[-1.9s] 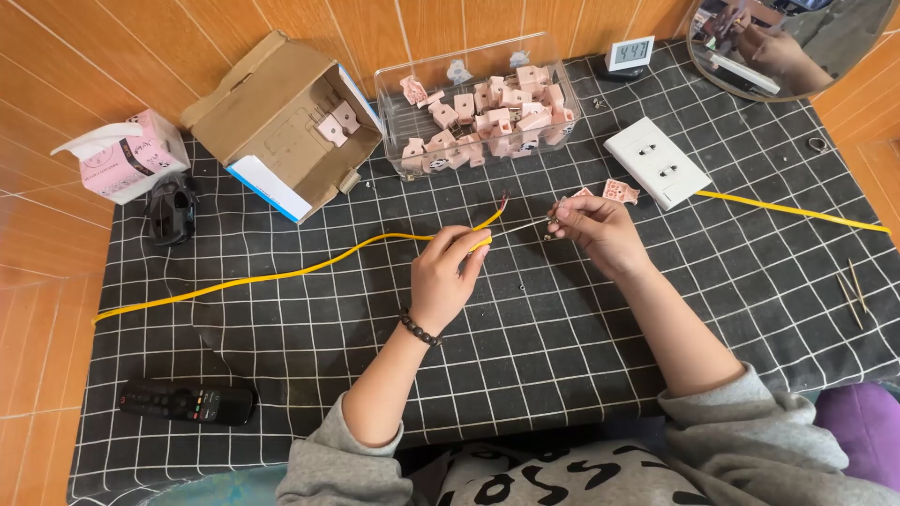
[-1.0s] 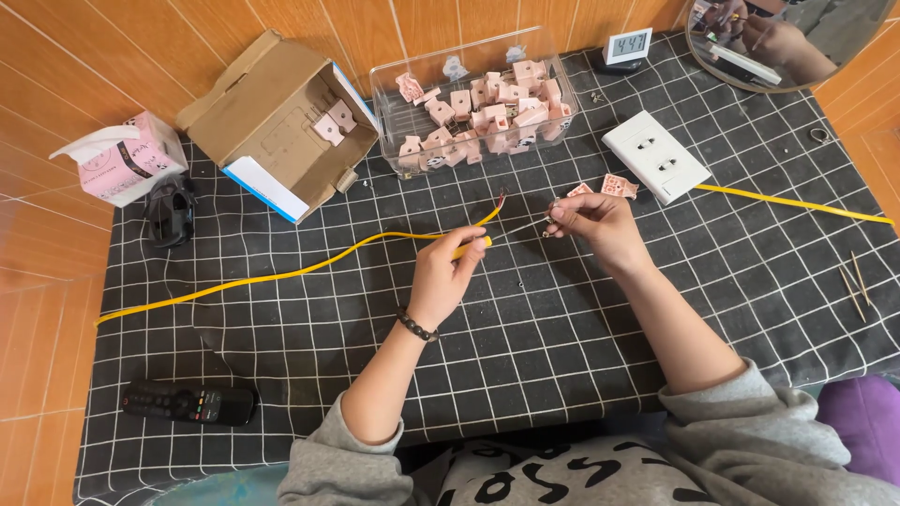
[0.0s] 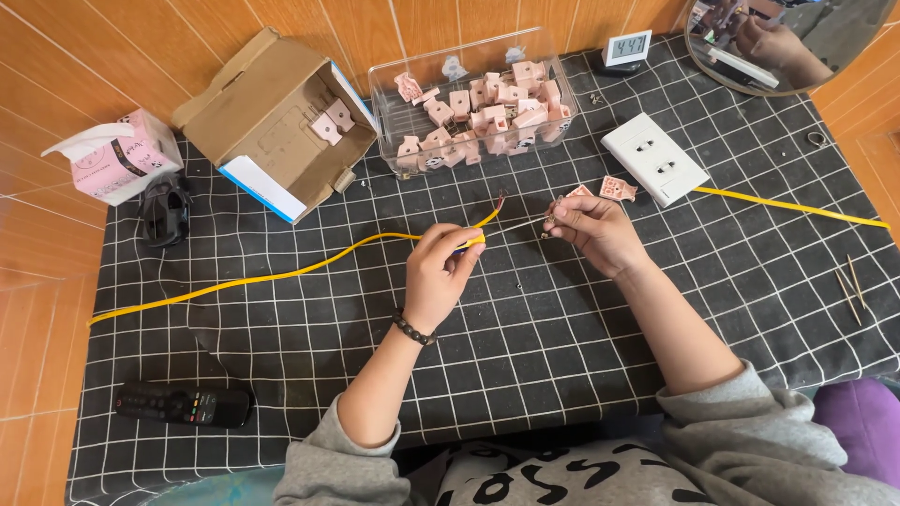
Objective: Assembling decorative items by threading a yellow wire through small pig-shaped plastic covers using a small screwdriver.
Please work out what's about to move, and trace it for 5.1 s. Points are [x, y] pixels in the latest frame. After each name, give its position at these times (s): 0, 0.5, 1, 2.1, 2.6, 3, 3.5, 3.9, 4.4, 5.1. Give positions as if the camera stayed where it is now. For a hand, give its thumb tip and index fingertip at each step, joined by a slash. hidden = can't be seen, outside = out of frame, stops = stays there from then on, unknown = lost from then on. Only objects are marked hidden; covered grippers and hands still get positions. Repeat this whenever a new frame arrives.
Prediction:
right hand: [558, 210]/[554, 206] [560, 210]/[560, 210] [563, 210]/[567, 216] [552, 216]/[562, 222] [547, 220]/[558, 225] stops

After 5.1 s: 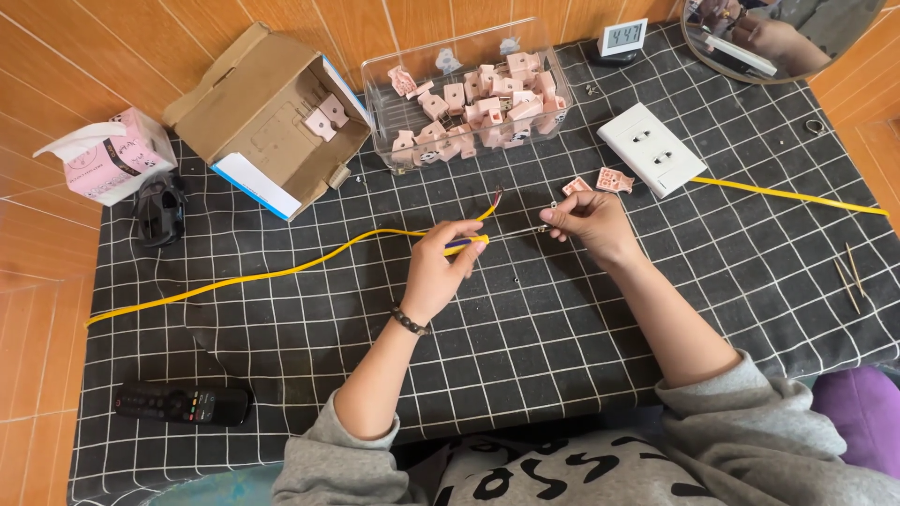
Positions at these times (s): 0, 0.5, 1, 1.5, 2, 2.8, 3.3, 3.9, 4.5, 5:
yellow-handled screwdriver: [487, 239] [484, 239] [472, 236] [471, 235] [472, 238] [481, 235] [482, 235] [481, 242] [473, 233] [469, 233]
small metal plug prong: [547, 215] [543, 217] [543, 215] [531, 229] [543, 209] [544, 210] [546, 211] [543, 215] [524, 247] [523, 256]
left hand: [480, 242]/[479, 225] [476, 237]/[474, 227] [464, 227]/[463, 223] [465, 230]/[464, 226] [458, 228]/[463, 229] [479, 243]/[477, 231] [473, 237]/[481, 229] [467, 232]/[476, 237] stops
right hand: [540, 213]/[550, 217] [537, 218]/[547, 218] [537, 217]/[546, 216] [527, 236]/[531, 229] [539, 220]/[540, 209] [551, 212]/[548, 206] [553, 211]/[552, 206] [546, 219]/[550, 211] [526, 254]/[522, 242] [524, 261]/[518, 253]

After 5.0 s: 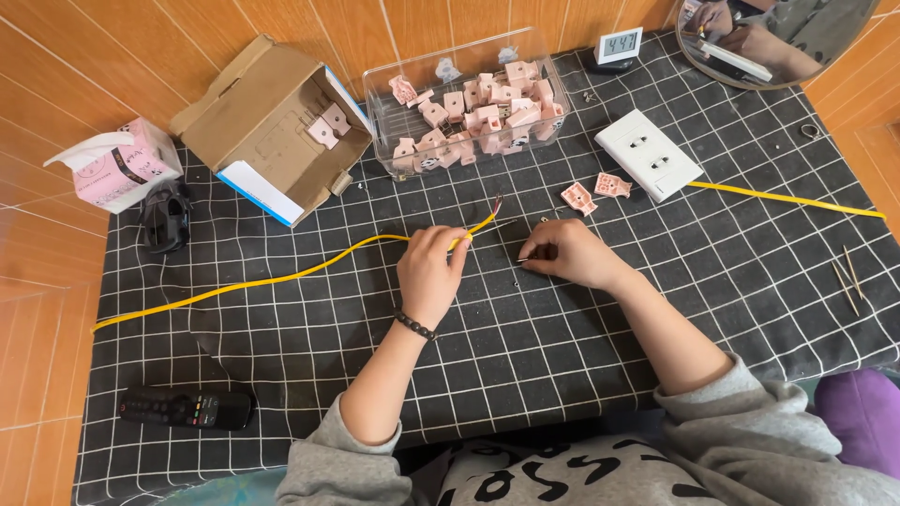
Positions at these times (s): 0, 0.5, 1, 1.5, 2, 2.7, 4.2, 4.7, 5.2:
small metal plug prong: [544, 219] [544, 219] [544, 219] [544, 219] [544, 219] [546, 229] [513, 257] [511, 258] [506, 255]
left hand: [466, 242]/[464, 235] [467, 249]/[464, 240] [466, 252]/[466, 243] [465, 256]/[467, 246] [505, 283]/[516, 271] [509, 286]/[512, 278] [514, 268]/[512, 258] [516, 267]/[514, 262] [515, 264]/[503, 265]
right hand: [525, 265]/[518, 257] [523, 266]/[518, 260] [528, 245]/[522, 235] [524, 268]/[516, 257] [583, 196]/[572, 186] [532, 244]/[532, 225] [515, 250]/[514, 248] [509, 253]/[510, 254] [506, 257]/[511, 254]

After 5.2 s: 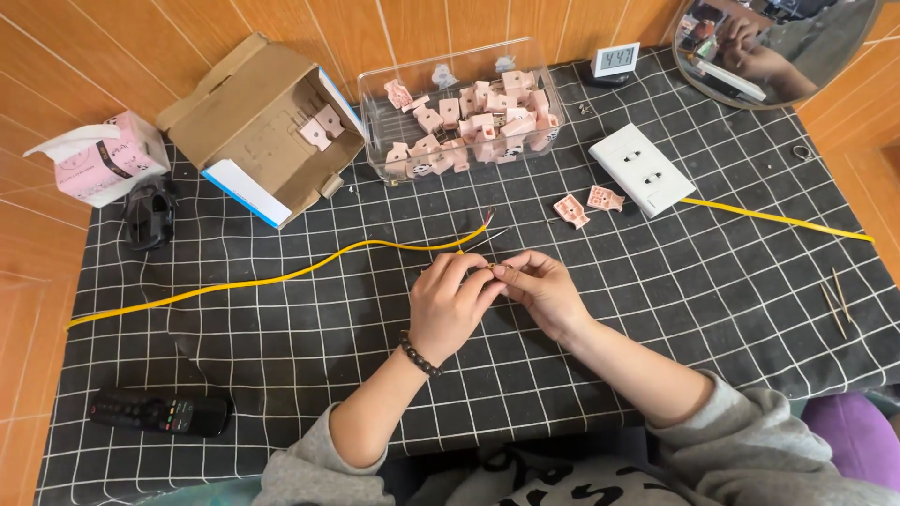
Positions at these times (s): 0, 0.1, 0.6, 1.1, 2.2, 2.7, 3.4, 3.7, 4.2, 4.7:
left hand: [501, 277]/[489, 277] [498, 275]/[488, 275] [495, 276]/[485, 282] [482, 264]/[483, 254] [482, 269]/[489, 254] [485, 271]/[490, 260] stops
right hand: [494, 269]/[499, 266] [492, 271]/[499, 267] [496, 263]/[503, 257] [491, 273]/[495, 264] [490, 268]/[488, 267] [492, 269]/[487, 266] [500, 257]/[495, 248] [500, 264]/[500, 256] [498, 266]/[498, 260] [497, 263]/[493, 251]

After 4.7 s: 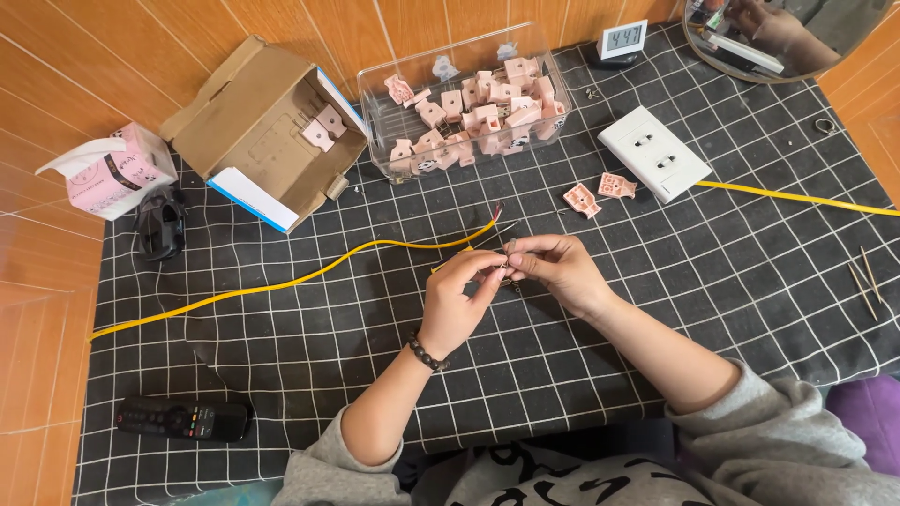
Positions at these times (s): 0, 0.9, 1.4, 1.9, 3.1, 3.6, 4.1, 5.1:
small metal plug prong: [508, 257] [514, 254] [512, 261] [516, 260] [543, 221] [543, 213] [537, 219] [538, 223]
left hand: [501, 269]/[506, 258] [502, 272]/[502, 260] [505, 271]/[503, 262] [503, 271]/[511, 259] [462, 269]/[463, 250] [460, 244]/[458, 229] [455, 245]/[457, 239] [456, 246]/[455, 221]
right hand: [509, 258]/[504, 246] [520, 253]/[511, 243] [516, 260]/[511, 256] [515, 262]/[511, 257] [547, 221]/[546, 216] [552, 213]/[552, 210] [546, 222]/[545, 213] [540, 226]/[541, 217]

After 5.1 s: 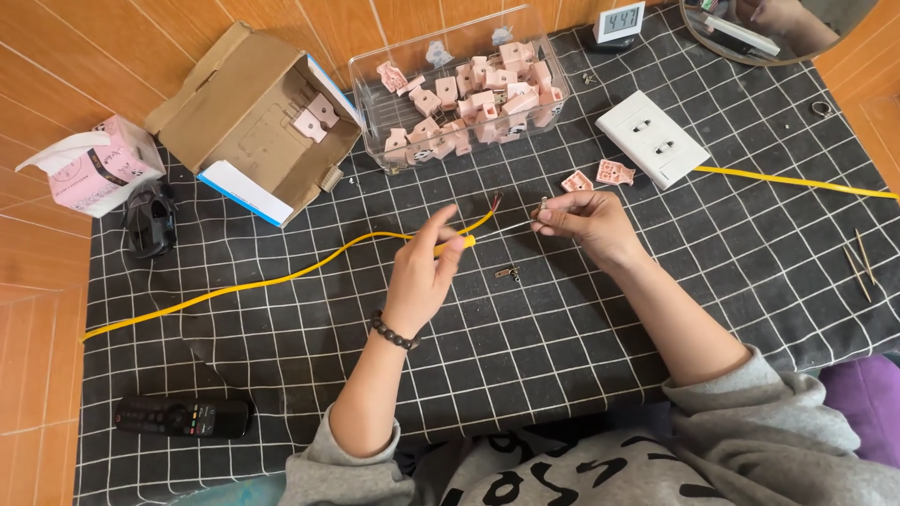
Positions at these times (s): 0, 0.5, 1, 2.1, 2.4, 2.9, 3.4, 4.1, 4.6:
yellow-handled screwdriver: [471, 240] [474, 244] [478, 241] [474, 245] [473, 241] [480, 248] [470, 248] [491, 271] [492, 276]
yellow wire with stripped end: [292, 275] [292, 275] [292, 275] [292, 275] [292, 275] [292, 275] [292, 275] [300, 295] [302, 296]
left hand: [458, 237]/[456, 212] [457, 237]/[462, 223] [466, 243]/[475, 232] [452, 234]/[462, 234] [461, 235]/[466, 227] [470, 240]/[477, 246] [462, 251]/[464, 239] [478, 265]/[490, 256] [481, 269]/[494, 262]
right hand: [541, 216]/[542, 206] [540, 216]/[542, 206] [544, 212]/[544, 203] [539, 217]/[540, 206] [540, 217]/[541, 207] [543, 212]/[544, 202] [559, 194]/[555, 193] [545, 212]/[537, 208] [546, 220]/[539, 215]

